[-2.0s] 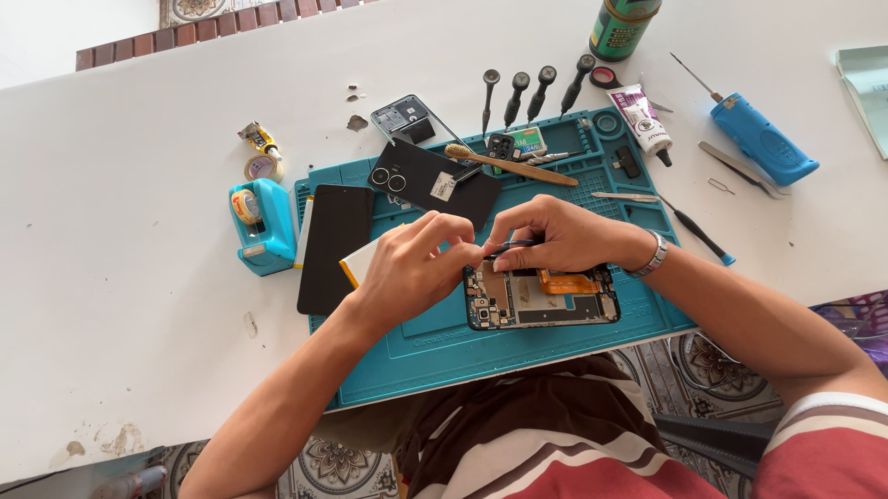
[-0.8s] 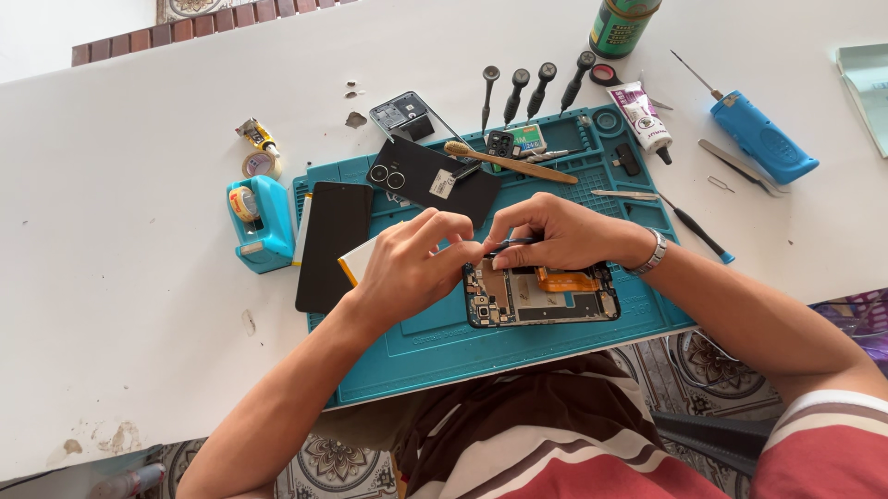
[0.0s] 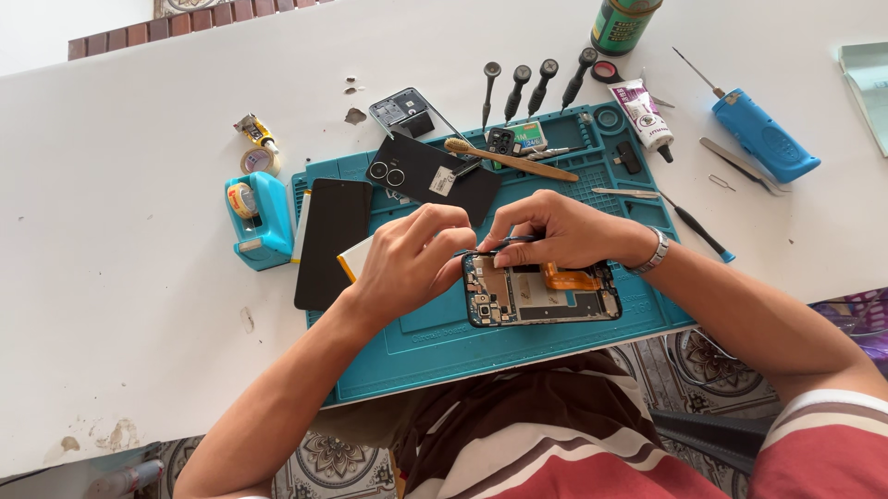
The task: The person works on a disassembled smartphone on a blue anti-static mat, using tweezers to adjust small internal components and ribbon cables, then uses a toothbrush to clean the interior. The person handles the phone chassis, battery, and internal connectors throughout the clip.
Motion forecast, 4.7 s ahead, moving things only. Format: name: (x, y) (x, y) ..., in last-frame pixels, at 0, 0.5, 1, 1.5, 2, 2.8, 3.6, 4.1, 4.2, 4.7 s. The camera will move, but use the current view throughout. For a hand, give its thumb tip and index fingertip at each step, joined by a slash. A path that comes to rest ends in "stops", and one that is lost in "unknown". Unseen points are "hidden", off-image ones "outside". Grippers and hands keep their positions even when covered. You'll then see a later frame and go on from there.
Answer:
open phone chassis with orange ribbon cable: (542, 290) (544, 286) (492, 231) (429, 225) (405, 225) (414, 231) (434, 251) (423, 248) stops
bamboo toothbrush: (512, 161) (512, 161) (512, 161) (512, 161) (505, 143) (482, 180) (485, 186) (463, 238) stops
blue pry tool with white tip: (511, 243) (516, 240) (519, 159) (530, 188) (531, 147) (533, 171) (528, 179) hidden hidden hidden
left hand: (474, 258)/(468, 244) (472, 250)/(476, 247) (449, 203)/(455, 193) (398, 175)/(410, 176) (380, 171)/(411, 161) (395, 178)/(406, 143) (419, 175)/(438, 173) (404, 172)/(423, 174) stops
right hand: (499, 264)/(488, 257) (498, 260)/(494, 257) (499, 182)/(493, 168) (510, 206)/(529, 191) (523, 160)/(528, 151) (501, 189)/(515, 195) (505, 198)/(521, 203) (628, 429)/(657, 416) outside/(695, 492) (606, 447)/(607, 417)

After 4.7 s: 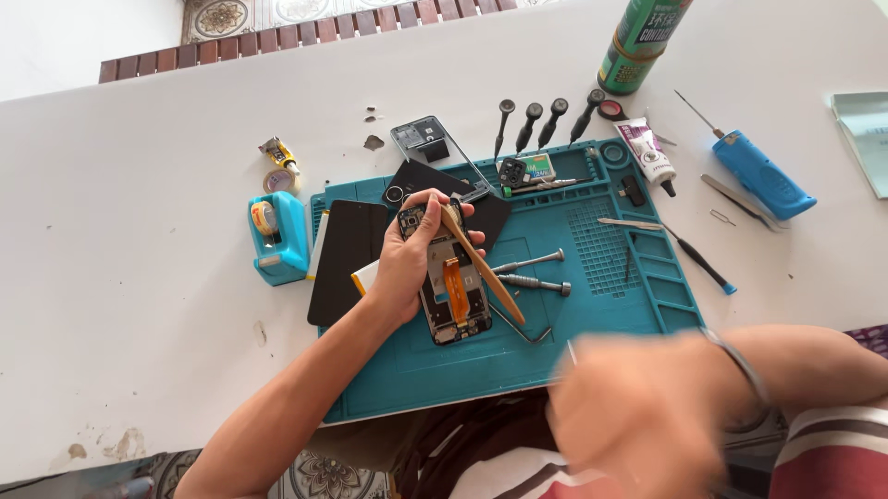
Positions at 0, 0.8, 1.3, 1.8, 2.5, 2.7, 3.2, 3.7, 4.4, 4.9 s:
open phone chassis with orange ribbon cable: (445, 273) (446, 265) (448, 278) (442, 274) (439, 287) (443, 286) (455, 292) (456, 290) (463, 285) (463, 286)
bamboo toothbrush: (484, 266) (487, 214) (506, 218) (509, 202) (482, 232) (495, 215) (495, 250) (500, 246) (514, 236) (520, 231)
blue pry tool with white tip: hidden (524, 208) (541, 205) (553, 186) (530, 217) (538, 207) (536, 232) (538, 225) (550, 211) (552, 193)
left hand: (431, 204)/(446, 207) (399, 189)/(459, 180) (400, 198)/(465, 193) (390, 194)/(465, 190) (391, 200)/(460, 206) (396, 195)/(460, 211) (408, 206)/(470, 218) (415, 209)/(471, 216) (426, 206)/(479, 210) (430, 210)/(481, 211)
right hand: (620, 472)/(620, 443) (504, 222)/(511, 226) (518, 222)/(533, 226) (519, 213)/(554, 220) (496, 225)/(539, 235) (505, 220)/(545, 232) (507, 248)/(557, 249) (512, 244)/(562, 243) (525, 238)/(576, 234) (533, 233)/(580, 222)

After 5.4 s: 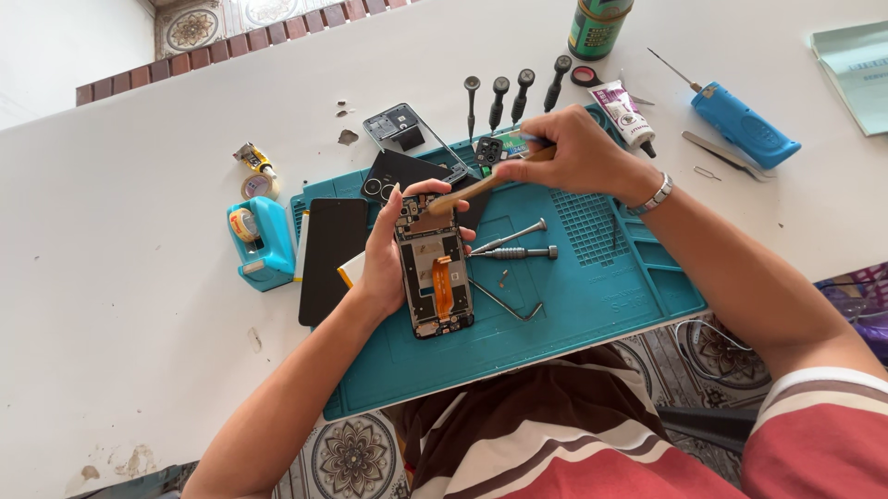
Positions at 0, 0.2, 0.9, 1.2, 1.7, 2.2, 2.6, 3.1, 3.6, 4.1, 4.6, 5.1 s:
bamboo toothbrush: (490, 182) (485, 202) (475, 198) (474, 197) (475, 170) (466, 203) (465, 201) (476, 177) (481, 201) (482, 219) stops
blue pry tool with white tip: (524, 139) (515, 157) (512, 163) (514, 159) (527, 146) (505, 174) (510, 170) (526, 149) (511, 176) (494, 224) (497, 268) (495, 260)
left hand: (392, 191)/(446, 190) (393, 193)/(448, 191) (393, 192)/(449, 191) (393, 193)/(450, 191) (393, 193)/(453, 191) (389, 190)/(454, 189) (389, 189)/(453, 189) (391, 192)/(454, 191) (402, 195)/(454, 191) (405, 192)/(454, 189) (422, 211)/(457, 188) (455, 264)/(467, 181)
right hand: (502, 181)/(556, 164) (497, 195)/(548, 176) (490, 191)/(539, 186) (490, 187)/(541, 183) (490, 166)/(541, 176) (482, 188)/(531, 194) (481, 193)/(533, 196) (491, 170)/(535, 180) (487, 191)/(521, 190) (488, 246)/(507, 228) (489, 298)/(446, 254) (493, 283)/(453, 249)

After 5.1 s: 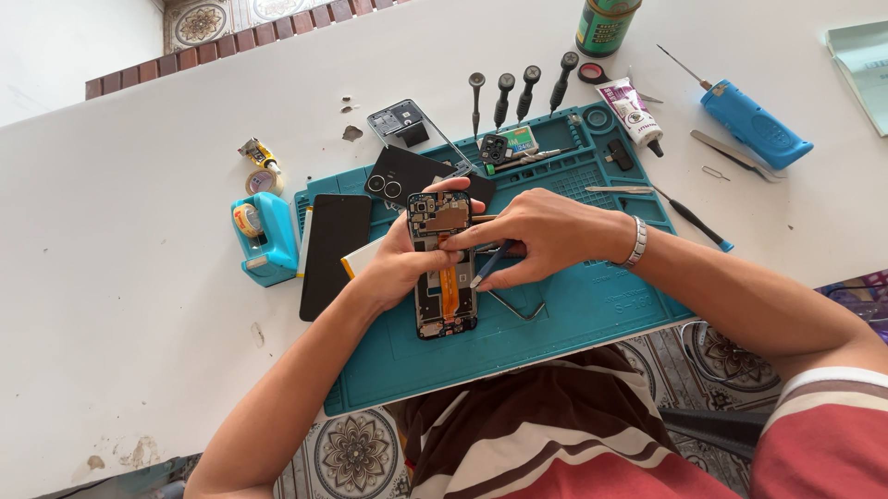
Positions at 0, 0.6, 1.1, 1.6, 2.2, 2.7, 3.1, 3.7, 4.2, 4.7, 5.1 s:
blue pry tool with white tip: (493, 262) (490, 257) (491, 256) (487, 254) (484, 258) (479, 261) stops
right hand: (490, 286)/(450, 251) (495, 269)/(450, 241) (490, 270)/(447, 241) (486, 270)/(444, 239) (491, 269)/(450, 241) (482, 265)/(450, 239) stops

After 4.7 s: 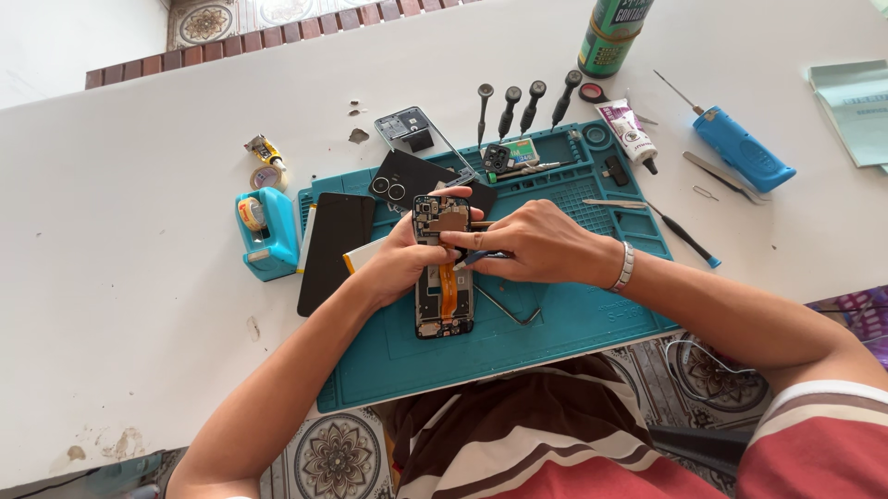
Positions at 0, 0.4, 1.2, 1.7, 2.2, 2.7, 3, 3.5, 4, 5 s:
blue pry tool with white tip: (477, 256) (479, 259) (481, 260) (490, 298) hidden hidden hidden hidden hidden hidden
right hand: (475, 268)/(442, 238) (482, 267)/(449, 239) (484, 269)/(448, 247) (493, 328)/(480, 290) unknown

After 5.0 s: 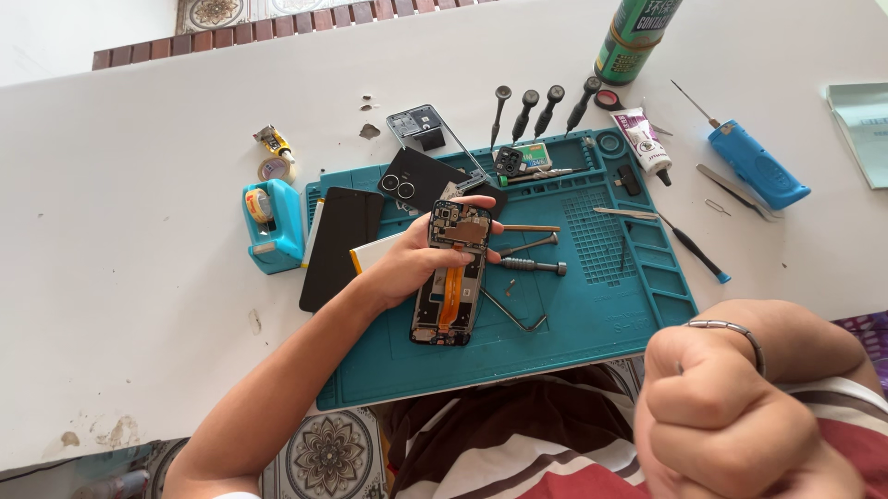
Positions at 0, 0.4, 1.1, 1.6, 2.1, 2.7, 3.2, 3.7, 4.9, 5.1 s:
open phone chassis with orange ribbon cable: (450, 273) (450, 274) (448, 276) (441, 282) (449, 273) (452, 271) (457, 272) (459, 273) (331, 214) (343, 218)
blue pry tool with white tip: hidden hidden hidden (519, 306) (519, 283) (516, 287) (510, 293) (514, 290) (518, 263) (513, 260)
left hand: (465, 264)/(490, 202) (465, 262)/(491, 202) (460, 265)/(488, 204) (457, 267)/(482, 208) (464, 262)/(489, 204) (465, 262)/(488, 202) (465, 265)/(493, 202) (457, 268)/(493, 201) (333, 138)/(344, 131) (349, 143)/(353, 133)
right hand: (677, 459)/(730, 471) (656, 422)/(690, 452) (583, 476)/(606, 465) (465, 281)/(468, 258) (480, 267)/(464, 250) (477, 270)/(467, 248) (479, 272)/(466, 247) (478, 275)/(470, 246) (484, 246)/(490, 229) (482, 243)/(495, 231)

